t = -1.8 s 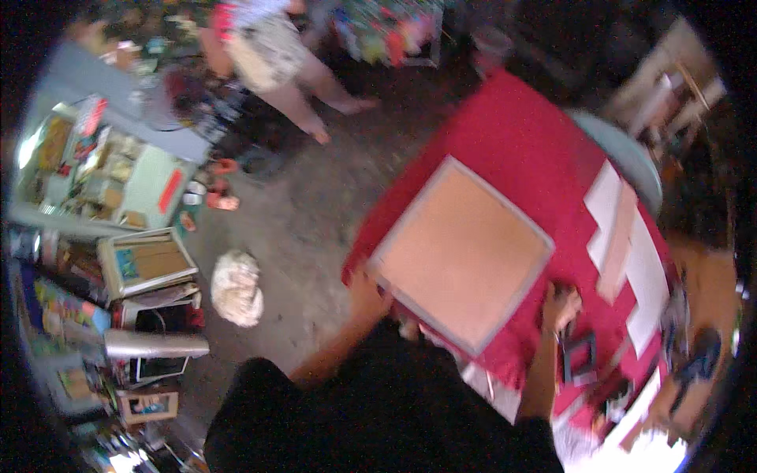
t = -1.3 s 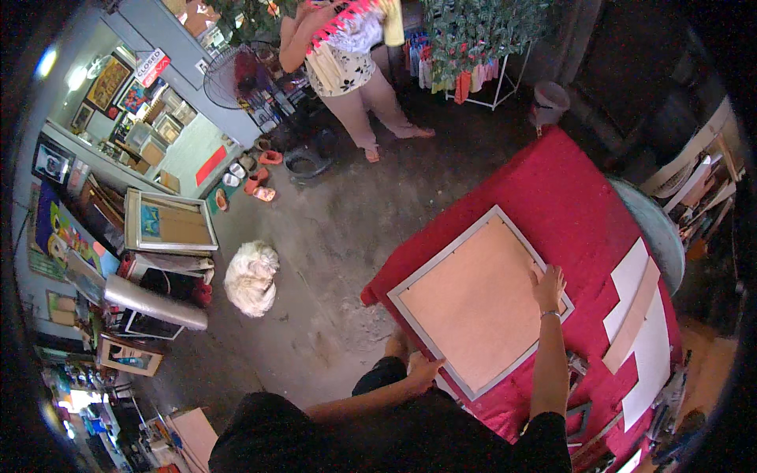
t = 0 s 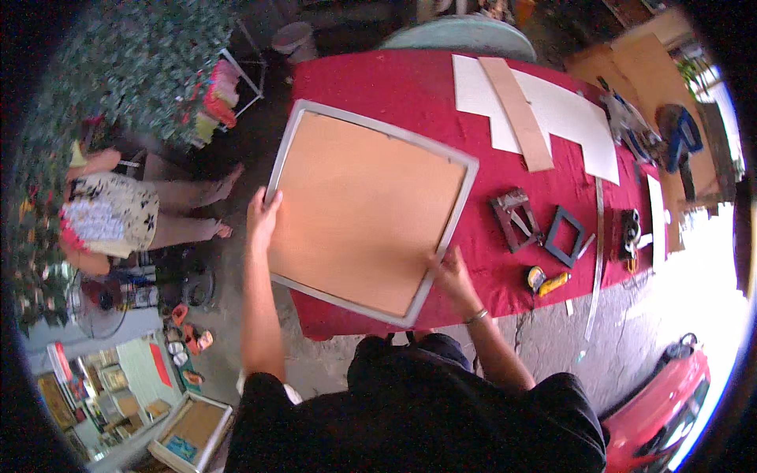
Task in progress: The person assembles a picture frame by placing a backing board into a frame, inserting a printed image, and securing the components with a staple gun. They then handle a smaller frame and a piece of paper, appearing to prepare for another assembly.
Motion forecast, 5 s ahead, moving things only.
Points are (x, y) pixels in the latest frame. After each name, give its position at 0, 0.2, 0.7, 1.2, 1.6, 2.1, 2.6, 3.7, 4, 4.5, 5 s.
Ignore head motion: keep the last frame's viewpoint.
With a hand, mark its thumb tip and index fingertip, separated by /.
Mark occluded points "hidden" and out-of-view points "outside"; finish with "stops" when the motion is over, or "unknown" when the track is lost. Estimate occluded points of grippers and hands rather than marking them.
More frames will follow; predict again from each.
large square picture frame with artwork and wooden backing: (364, 210) (374, 230) (391, 242) stops
dark red staple gun: (515, 220) (515, 220) (515, 220) (511, 212) (461, 196) (424, 178) (401, 209) (343, 220) (315, 201) (305, 194) (302, 198)
left hand: (285, 193)/(280, 198) (339, 171)/(332, 169) (386, 178)/(379, 166) (400, 175)/(393, 164) (412, 174)/(407, 164) (416, 175)/(412, 166) (397, 174)/(394, 162) (338, 183)/(332, 168) stops
right hand: (430, 256)/(434, 248) (404, 305)/(403, 303) (399, 315)/(400, 324) (513, 239)/(524, 217) (472, 201)/(476, 214) (439, 187)/(446, 200) (419, 221)/(422, 225) (373, 230)/(376, 231) (343, 210)/(347, 213) (337, 196)/(341, 205) (335, 197)/(338, 203)

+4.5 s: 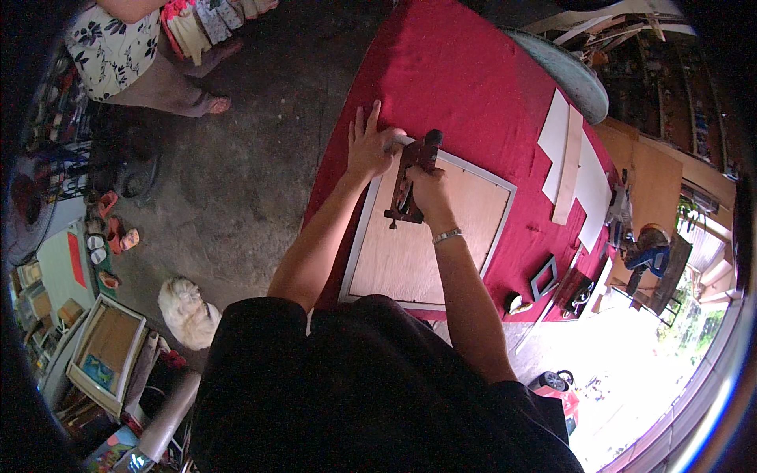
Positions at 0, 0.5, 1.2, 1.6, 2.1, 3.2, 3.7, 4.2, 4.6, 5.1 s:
dark red staple gun: (415, 177) (415, 179) (421, 164) (419, 165) (416, 224) (391, 290) (373, 300) (493, 266) (527, 251) (526, 252)
left hand: (398, 147)/(401, 134) (398, 145)/(401, 128) (387, 178)/(379, 156) (389, 178)/(378, 155) (376, 220)/(366, 198) (356, 290)/(348, 270) (355, 287)/(349, 269) (347, 284)/(338, 268) (340, 271)/(322, 258) (333, 269)/(319, 262)
right hand: (409, 169)/(406, 180) (409, 171)/(407, 178) (434, 178)/(439, 170) (433, 176)/(441, 170) (433, 233)/(434, 223) (414, 300)/(407, 281) (391, 308)/(397, 296) (484, 273)/(491, 266) (499, 250)/(516, 246) (457, 284)/(464, 276)

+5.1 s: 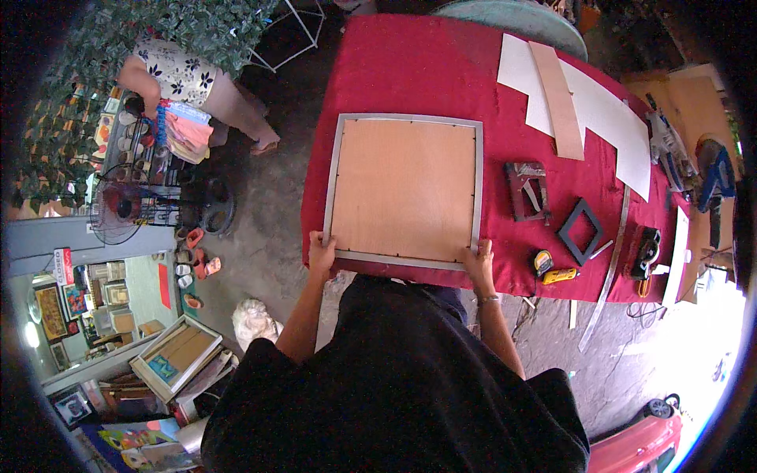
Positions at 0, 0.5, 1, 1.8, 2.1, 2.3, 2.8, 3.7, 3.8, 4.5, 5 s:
large square picture frame with artwork and wooden backing: (405, 189) (412, 88) (413, 114) (400, 189) (406, 178) (411, 170) (396, 209) (392, 203) stops
left hand: (336, 237)/(326, 232) (286, 94)/(297, 93) (314, 104)/(326, 110) (327, 164)/(321, 171) (347, 128)/(331, 129) (346, 123)/(335, 125) (331, 185)/(317, 186) (413, 313)/(429, 296) (395, 320)/(409, 306) (339, 282)/(340, 260) (347, 194)/(339, 167)
right hand: (466, 249)/(477, 243) (534, 108)/(524, 104) (513, 145)/(505, 162) (480, 206)/(471, 228) (463, 224)/(452, 239) (479, 218)/(466, 232) (465, 217)/(473, 226) (458, 316)/(459, 316) (456, 323)/(458, 325) (413, 304)/(425, 282) (460, 212)/(474, 190)

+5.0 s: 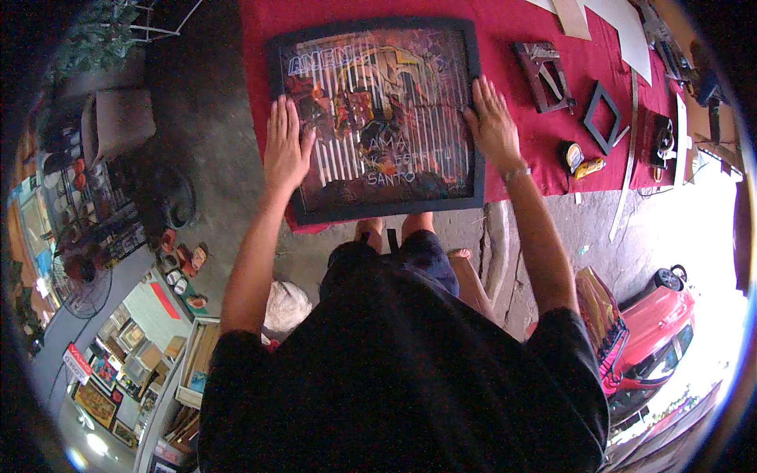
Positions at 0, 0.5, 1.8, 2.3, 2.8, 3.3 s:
large square picture frame with artwork and wooden backing: (378, 116) (382, 120) (383, 115) (373, 112) (379, 113) (329, 63)
left hand: (315, 130)/(291, 100) (329, 62)/(311, 32) (313, 199)/(289, 182) (304, 178)/(284, 177) (281, 174)/(283, 179) (241, 114)/(246, 122)
right hand: (468, 110)/(479, 80) (459, 72)/(463, 46) (476, 224)/(480, 201) (457, 157)/(484, 149) (489, 137)/(486, 145) (434, 67)/(443, 81)

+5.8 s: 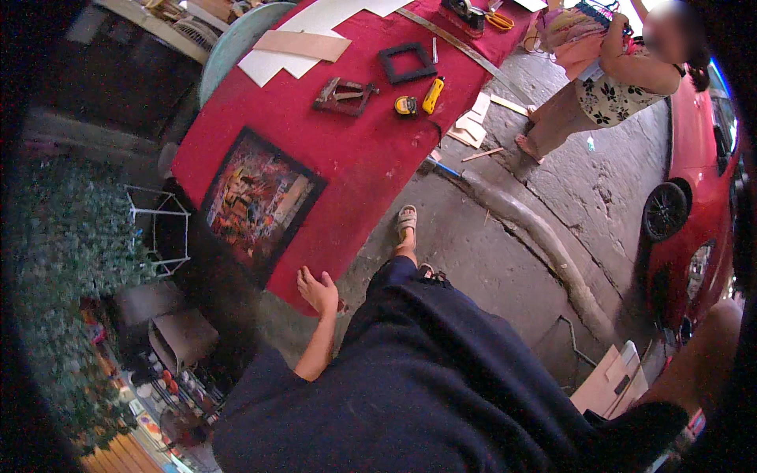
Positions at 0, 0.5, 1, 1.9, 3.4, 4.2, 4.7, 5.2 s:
small black frame: (407, 63) (407, 63) (404, 65) (545, 234) (617, 368) (613, 363) (627, 361) (638, 389)
black square backing board: hidden hidden hidden (622, 386) (622, 386) (618, 380) (625, 398) (642, 397)
left hand: (324, 273)/(304, 267) (379, 128)/(376, 117) (408, 89)/(405, 78) (526, 216)/(533, 220) (627, 347)/(616, 355) (623, 353)/(614, 356) (633, 348)/(624, 352) (639, 372)/(632, 375)

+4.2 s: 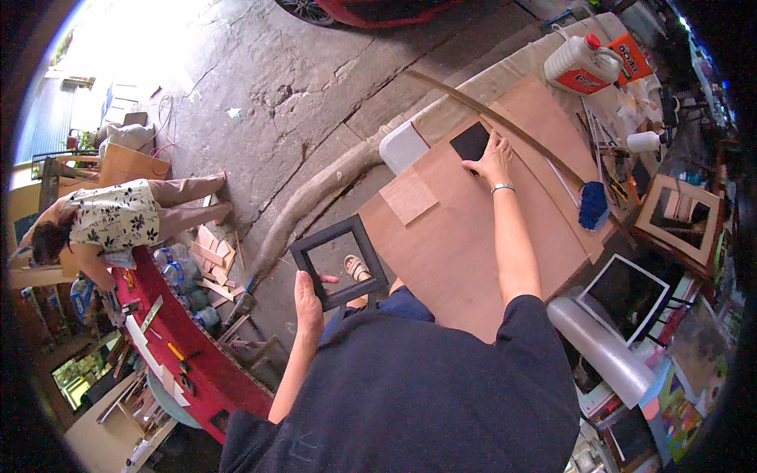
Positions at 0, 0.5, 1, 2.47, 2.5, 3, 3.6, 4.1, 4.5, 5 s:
small black frame: (338, 263) (317, 256) (317, 295) (302, 309) (302, 308) (303, 313) (305, 314) (307, 313) (315, 306) (327, 303)
black square backing board: (472, 143) (454, 198) (339, 292) (320, 294) (320, 293) (321, 297) (323, 299) (325, 298) (330, 293) (340, 293)
left hand: (302, 271)/(317, 274) (286, 263)/(303, 266) (299, 281)/(321, 274) (318, 300)/(308, 275) (318, 300)/(309, 274) (315, 300)/(311, 276) (319, 302)/(313, 279) (316, 300)/(312, 280) (318, 291)/(318, 279) (313, 284)/(320, 285)
right hand: (467, 162)/(495, 130) (482, 195)/(484, 197) (378, 283)/(388, 279) (359, 300)/(370, 267) (360, 300)/(370, 266) (366, 295)/(373, 270) (361, 302)/(371, 273) (362, 300)/(373, 273) (364, 295)/(374, 272) (371, 289)/(380, 268)

